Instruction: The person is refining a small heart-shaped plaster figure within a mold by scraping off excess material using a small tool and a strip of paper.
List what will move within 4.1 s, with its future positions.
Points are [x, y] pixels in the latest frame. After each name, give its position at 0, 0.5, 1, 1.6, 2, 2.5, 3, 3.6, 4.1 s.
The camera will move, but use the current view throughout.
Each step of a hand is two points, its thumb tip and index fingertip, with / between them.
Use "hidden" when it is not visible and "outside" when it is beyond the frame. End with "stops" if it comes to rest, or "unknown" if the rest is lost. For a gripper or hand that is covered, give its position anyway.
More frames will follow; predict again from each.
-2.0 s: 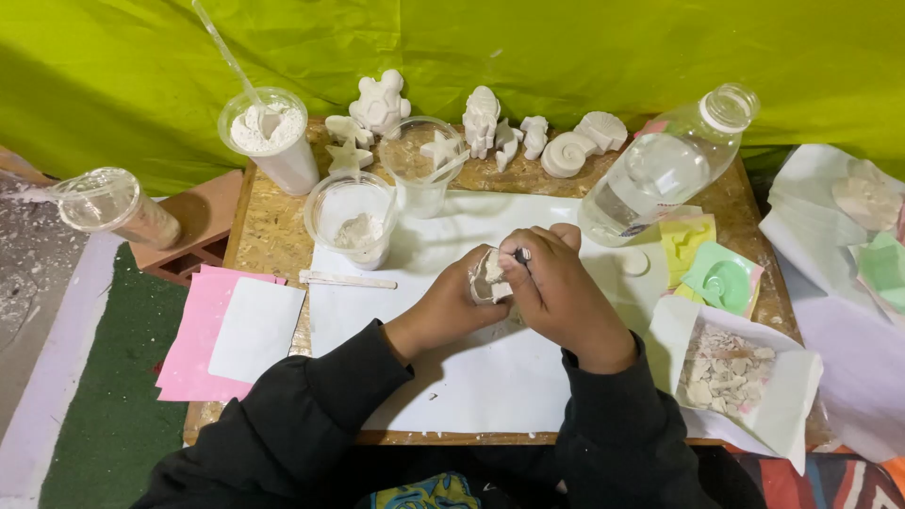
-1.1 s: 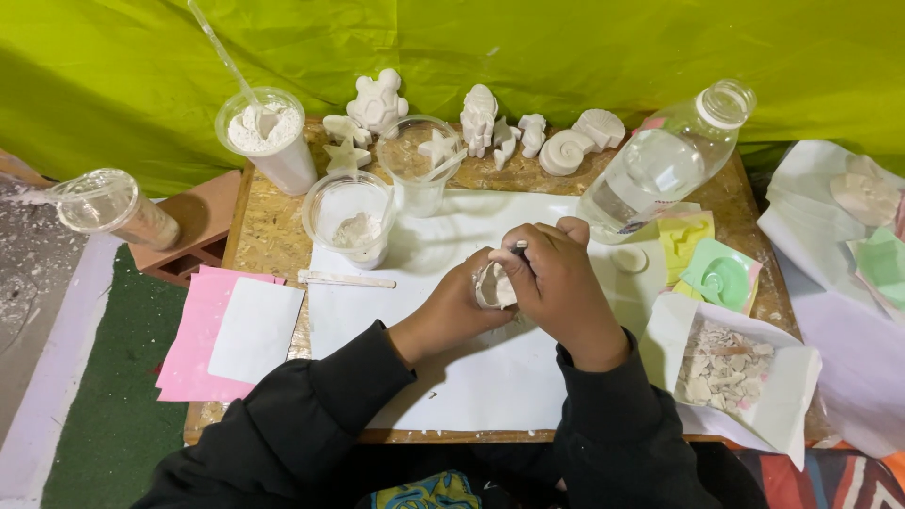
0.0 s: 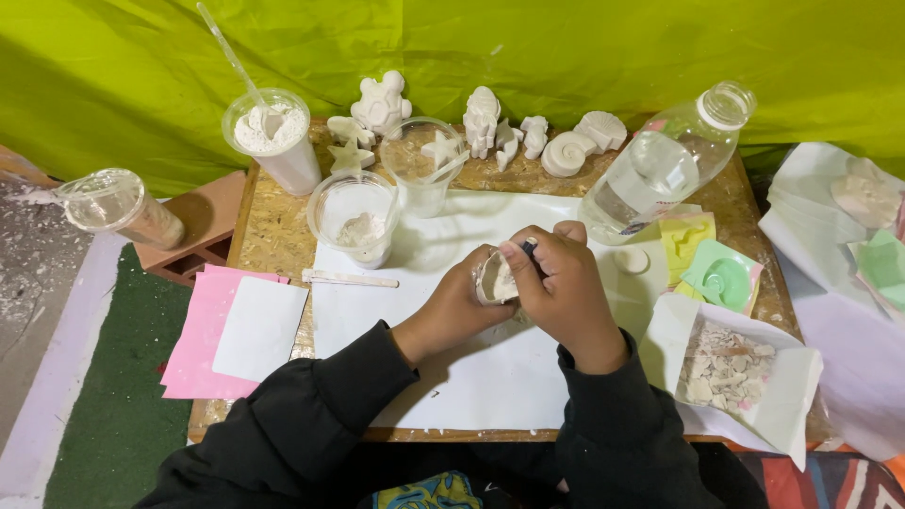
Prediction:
right hand: [504, 244]/[510, 265] [498, 244]/[500, 259] [500, 250]/[497, 273] [520, 250]/[521, 262] [528, 245]/[524, 266] [497, 256]/[500, 268] [510, 242]/[519, 269] [516, 232]/[520, 260] [511, 247]/[510, 263]

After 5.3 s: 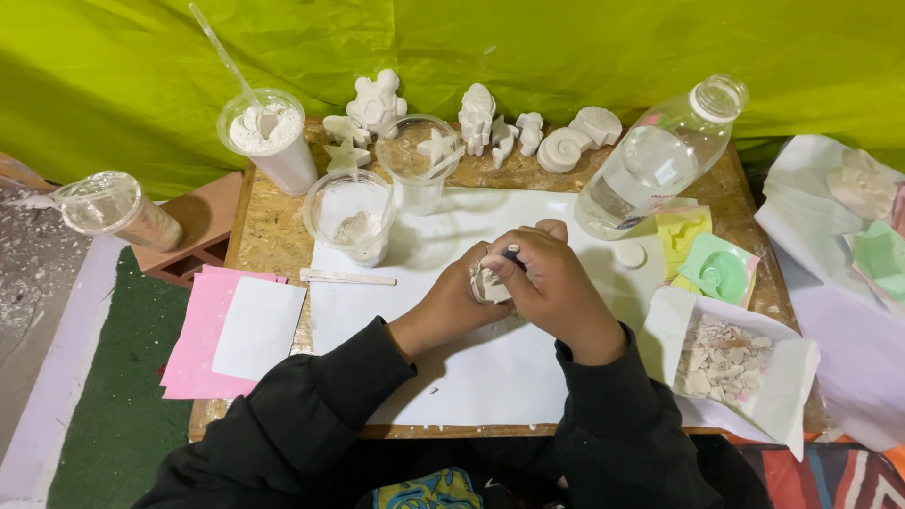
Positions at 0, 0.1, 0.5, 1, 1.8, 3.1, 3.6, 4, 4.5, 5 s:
plaster-coated tool with black end: [506, 259] [508, 263] [518, 255] [526, 258] [539, 260] [498, 283] [518, 259] [515, 255] [534, 255] [553, 250]
left hand: [513, 308]/[507, 265] [508, 305]/[504, 263] [511, 305]/[504, 259] [510, 302]/[506, 259] [507, 296]/[501, 257] [525, 308]/[529, 271] [512, 313]/[510, 267] [515, 312]/[520, 271] [513, 297]/[506, 260] [506, 296]/[505, 264]
right hand: [486, 253]/[488, 270] [491, 257]/[494, 275] [500, 246]/[503, 256] [513, 250]/[510, 261] [553, 240]/[543, 266] [476, 285]/[485, 295] [499, 251]/[504, 264] [496, 250]/[496, 264] [552, 229]/[535, 251] [589, 217]/[566, 241]

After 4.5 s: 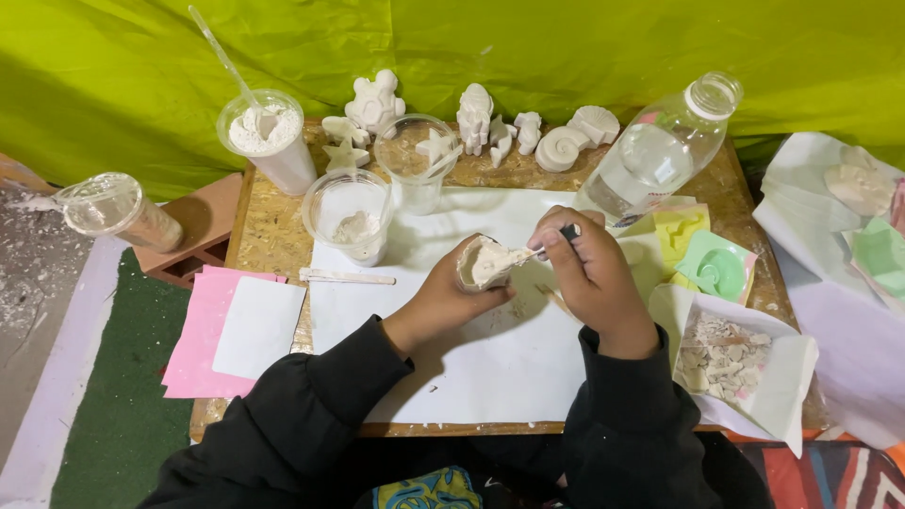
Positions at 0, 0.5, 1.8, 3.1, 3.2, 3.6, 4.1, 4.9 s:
plaster-coated tool with black end: [532, 252] [550, 247] [519, 262] [525, 250] [523, 249] [517, 246] [524, 245] [511, 250]
right hand: [549, 226]/[532, 248] [586, 214]/[563, 239] [513, 254]/[509, 270] [508, 244]/[516, 268] [506, 244]/[512, 270] [500, 233]/[503, 250] [514, 232]/[517, 257] [489, 244]/[490, 261]

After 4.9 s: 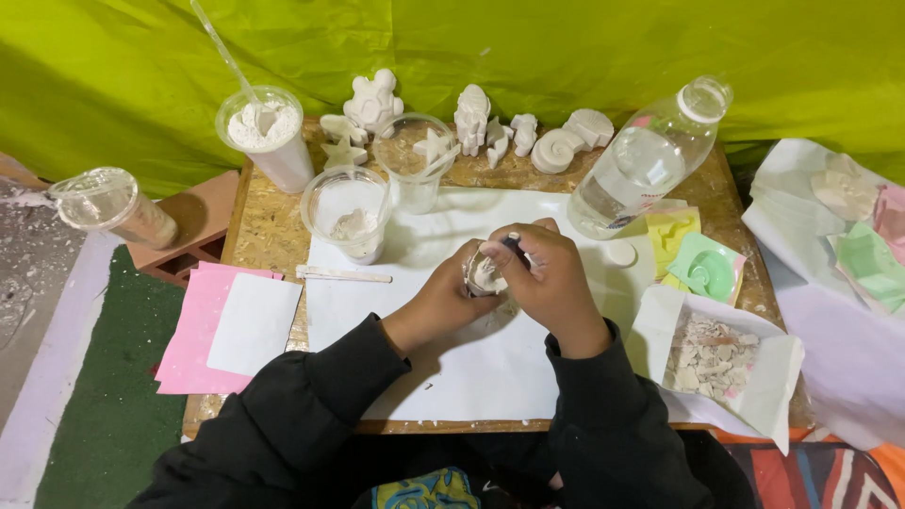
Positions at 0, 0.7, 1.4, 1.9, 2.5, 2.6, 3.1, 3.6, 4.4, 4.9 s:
small plastic cup of plaster: [485, 271] [492, 268] [477, 257] [482, 268] [487, 278] [487, 276] [486, 271] [486, 269] [490, 265] [474, 254]
plaster-coated tool with black end: [506, 247] [521, 244] [528, 251] [507, 256] [511, 253] [510, 252] [511, 255] [513, 250] [528, 240] [502, 231]
left hand: [506, 298]/[504, 254] [507, 298]/[507, 251] [490, 284]/[490, 242] [494, 294]/[500, 257] [509, 300]/[507, 259] [508, 298]/[507, 255] [509, 299]/[504, 254] [506, 296]/[503, 250] [507, 295]/[498, 247] [497, 286]/[486, 242]
right hand: [485, 241]/[486, 258] [516, 224]/[512, 247] [545, 228]/[532, 250] [496, 251]/[497, 260] [490, 245]/[493, 257] [491, 242]/[497, 249] [493, 245]/[497, 256] [499, 238]/[502, 253] [519, 224]/[520, 247] [648, 245]/[667, 256]

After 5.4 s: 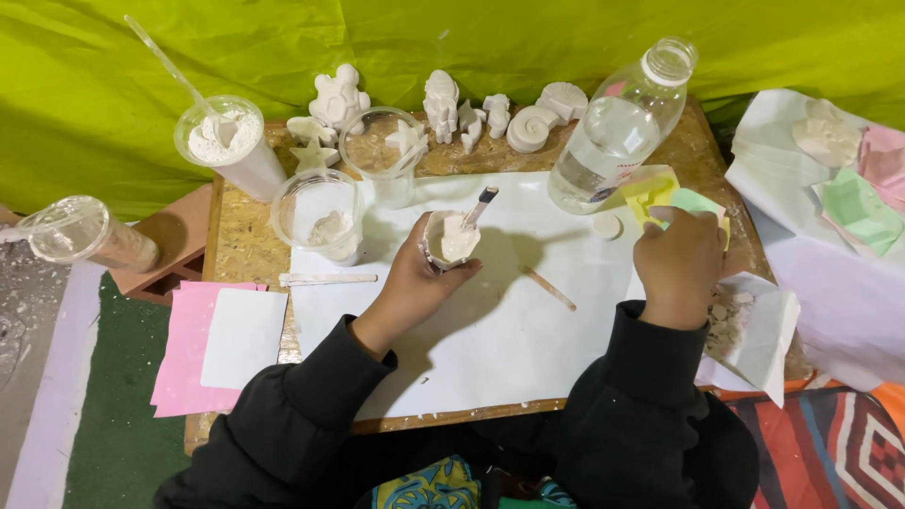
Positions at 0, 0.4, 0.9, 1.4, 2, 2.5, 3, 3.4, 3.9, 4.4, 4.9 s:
small plastic cup of plaster: [450, 240] [430, 225] [438, 222] [463, 252] [463, 256] [471, 265] [473, 274] [471, 266] [473, 268] stops
plaster-coated tool with black end: [477, 211] [445, 180] [450, 177] [494, 236] [504, 259] [512, 273] [515, 284] stops
green silicone mold: [696, 206] [620, 211] [472, 290] [470, 307] stops
left hand: [478, 265]/[461, 224] [448, 254]/[436, 210] [442, 246]/[442, 197] [435, 222]/[474, 217] [440, 231]/[466, 228] [453, 237]/[471, 231] [457, 242]/[481, 240] [447, 236]/[471, 234] [448, 237]/[472, 236] stops
right hand: [657, 223]/[655, 215] [586, 250]/[564, 248] [493, 323]/[490, 330] [514, 270]/[539, 215] [519, 265]/[519, 260] [513, 278]/[513, 269] [518, 286]/[513, 286] [526, 286]/[525, 286] [531, 287]/[534, 287] [522, 289]/[530, 289] [525, 288]/[521, 295]

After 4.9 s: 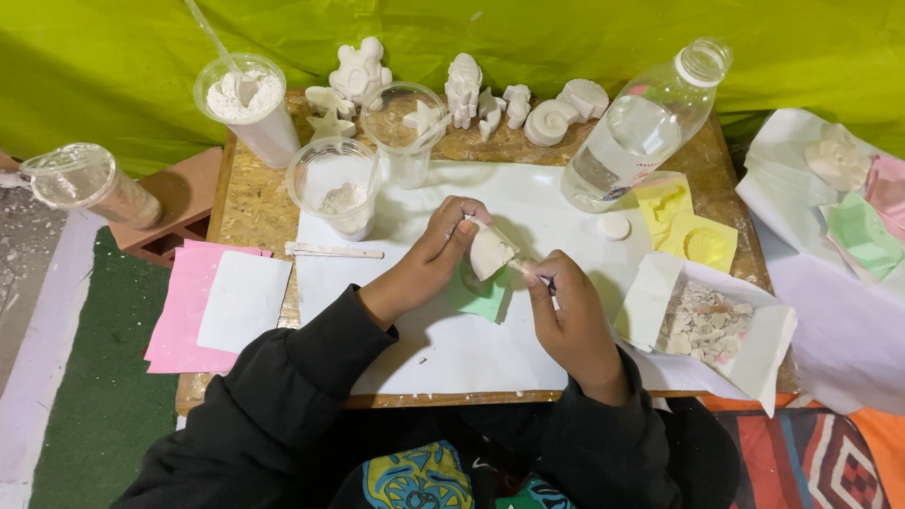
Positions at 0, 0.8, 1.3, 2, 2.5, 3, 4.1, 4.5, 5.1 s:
small plastic cup of plaster: [489, 250] [483, 243] [483, 241] [487, 241] [471, 226] [467, 223] [475, 227] stops
left hand: [468, 217]/[489, 219] [460, 214]/[482, 218] [459, 207]/[483, 211] [452, 208]/[476, 211] [438, 198]/[465, 198] [430, 194]/[456, 194] [439, 195]/[465, 196] stops
right hand: [534, 272]/[530, 280] [531, 270]/[532, 272] [534, 265]/[536, 268] [529, 271]/[527, 274] [539, 279]/[542, 280] [538, 274]/[540, 279] [537, 264]/[535, 257] [517, 263]/[515, 260] [517, 261]/[519, 259]

